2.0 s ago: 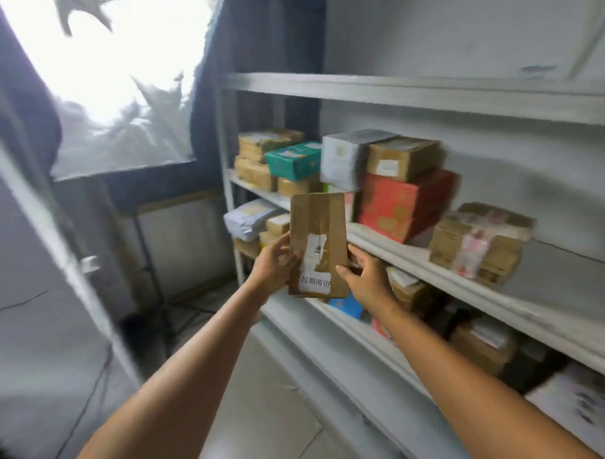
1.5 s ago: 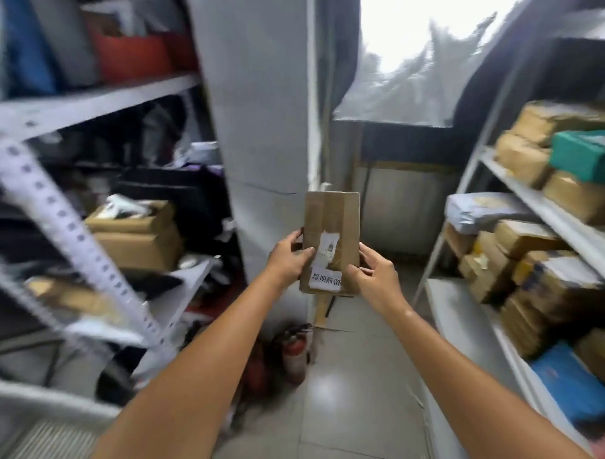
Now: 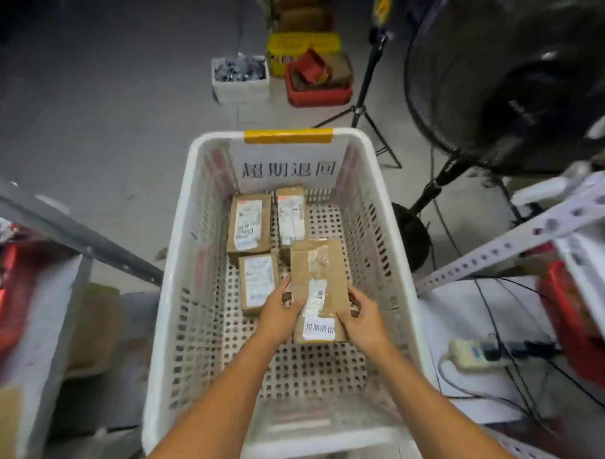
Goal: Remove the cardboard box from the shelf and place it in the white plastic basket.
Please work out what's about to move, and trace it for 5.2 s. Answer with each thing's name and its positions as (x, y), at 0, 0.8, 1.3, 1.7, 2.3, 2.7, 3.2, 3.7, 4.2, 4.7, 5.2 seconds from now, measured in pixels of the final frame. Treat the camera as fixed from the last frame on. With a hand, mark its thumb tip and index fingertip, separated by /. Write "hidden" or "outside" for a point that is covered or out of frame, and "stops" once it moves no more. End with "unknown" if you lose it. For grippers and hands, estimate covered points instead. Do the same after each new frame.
brown cardboard box with torn label: (319, 290) (304, 296) (302, 302) (302, 302) hidden hidden hidden hidden hidden hidden hidden
left hand: (300, 298)/(289, 273) (289, 305)/(280, 286) (284, 276)/(281, 264) (369, 250)/(360, 205) unknown
right hand: (339, 309)/(338, 283) (319, 310)/(321, 290) (338, 279)/(348, 266) (561, 347)/(558, 289) unknown

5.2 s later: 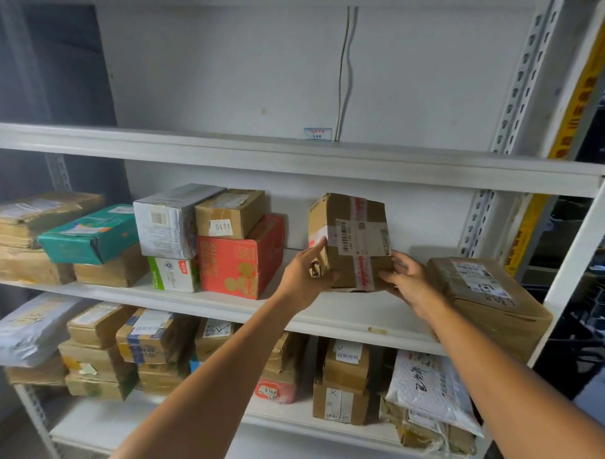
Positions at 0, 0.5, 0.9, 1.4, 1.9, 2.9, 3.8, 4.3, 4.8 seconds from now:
cardboard box with red and white tape: (351, 243) (328, 234) (347, 227) (463, 232) (494, 257) (509, 275) (509, 275) (509, 275) hidden
brown cardboard box with shipping label and number sticker: (231, 213) (231, 213) (231, 213) (231, 213) (231, 213) (231, 213) (229, 210) (238, 227) (195, 277)
left hand: (335, 275)/(322, 236) (306, 268)/(309, 252) (323, 253)/(318, 235) (441, 227)/(433, 211) (482, 265)/(481, 242) (239, 287)/(238, 274) (210, 217)/(206, 213) (219, 234)/(220, 233) (185, 326)/(155, 291)
right hand: (376, 272)/(383, 250) (335, 269)/(353, 233) (364, 254)/(376, 227) (490, 237)/(516, 229) (535, 255)/(543, 258) (324, 285)/(335, 272) (239, 204)/(240, 214) (252, 239)/(263, 222) (223, 316)/(229, 277)

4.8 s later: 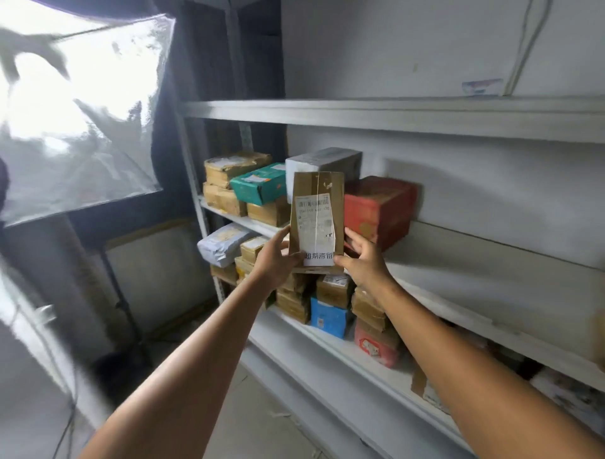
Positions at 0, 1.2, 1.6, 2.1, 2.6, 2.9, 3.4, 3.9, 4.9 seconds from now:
brown cardboard box with shipping label and number sticker: (318, 222) outside hidden hidden hidden hidden hidden hidden hidden
left hand: (304, 257)/(289, 227) outside unknown
right hand: (333, 259)/(345, 229) outside outside unknown

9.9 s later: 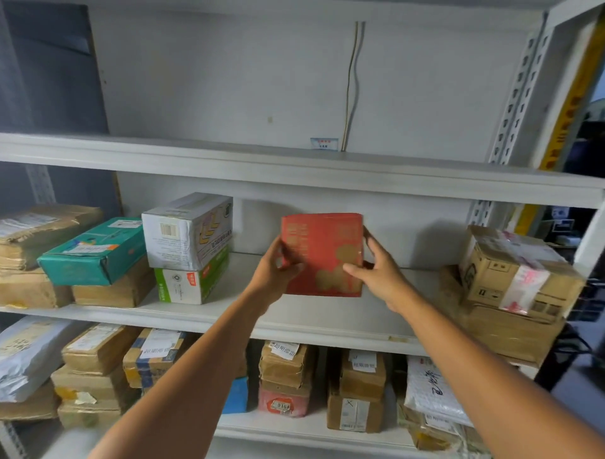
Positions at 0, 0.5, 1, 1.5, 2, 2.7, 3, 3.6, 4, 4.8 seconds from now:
red cardboard box: (322, 254) (317, 245) (377, 280) (403, 289) (398, 285) (398, 285) (398, 285) (398, 285) (398, 285) hidden
grayish-white cardboard box: (187, 231) (187, 231) (187, 231) (187, 231) (187, 231) (187, 231) (184, 229) (185, 223) (189, 269) outside
left hand: (304, 269)/(298, 241) (288, 264)/(285, 241) (357, 287)/(345, 261) (375, 299)/(370, 272) (319, 329)/(316, 306) (138, 259)/(133, 240) (155, 231)/(146, 220) (159, 218)/(151, 214) (170, 273)/(154, 259) outside
right hand: (343, 266)/(354, 236) (322, 265)/(342, 224) (387, 291)/(402, 268) (419, 309)/(430, 295) (407, 343)/(413, 324) (214, 256)/(228, 246) (193, 214)/(205, 220) (195, 212)/(193, 216) (217, 284)/(218, 253) outside

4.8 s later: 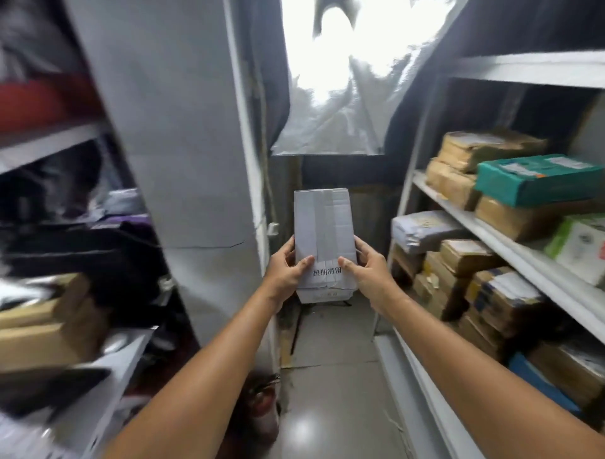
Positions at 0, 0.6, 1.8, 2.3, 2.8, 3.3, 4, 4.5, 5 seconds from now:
grayish-white cardboard box: (324, 243) outside outside outside outside outside outside hidden hidden
left hand: (316, 260)/(305, 236) outside outside outside outside outside outside (198, 280)/(194, 266) (395, 230)/(396, 222)
right hand: (338, 260)/(342, 238) outside/(181, 432) outside outside outside outside outside (305, 263)/(311, 250) (521, 260)/(537, 249)

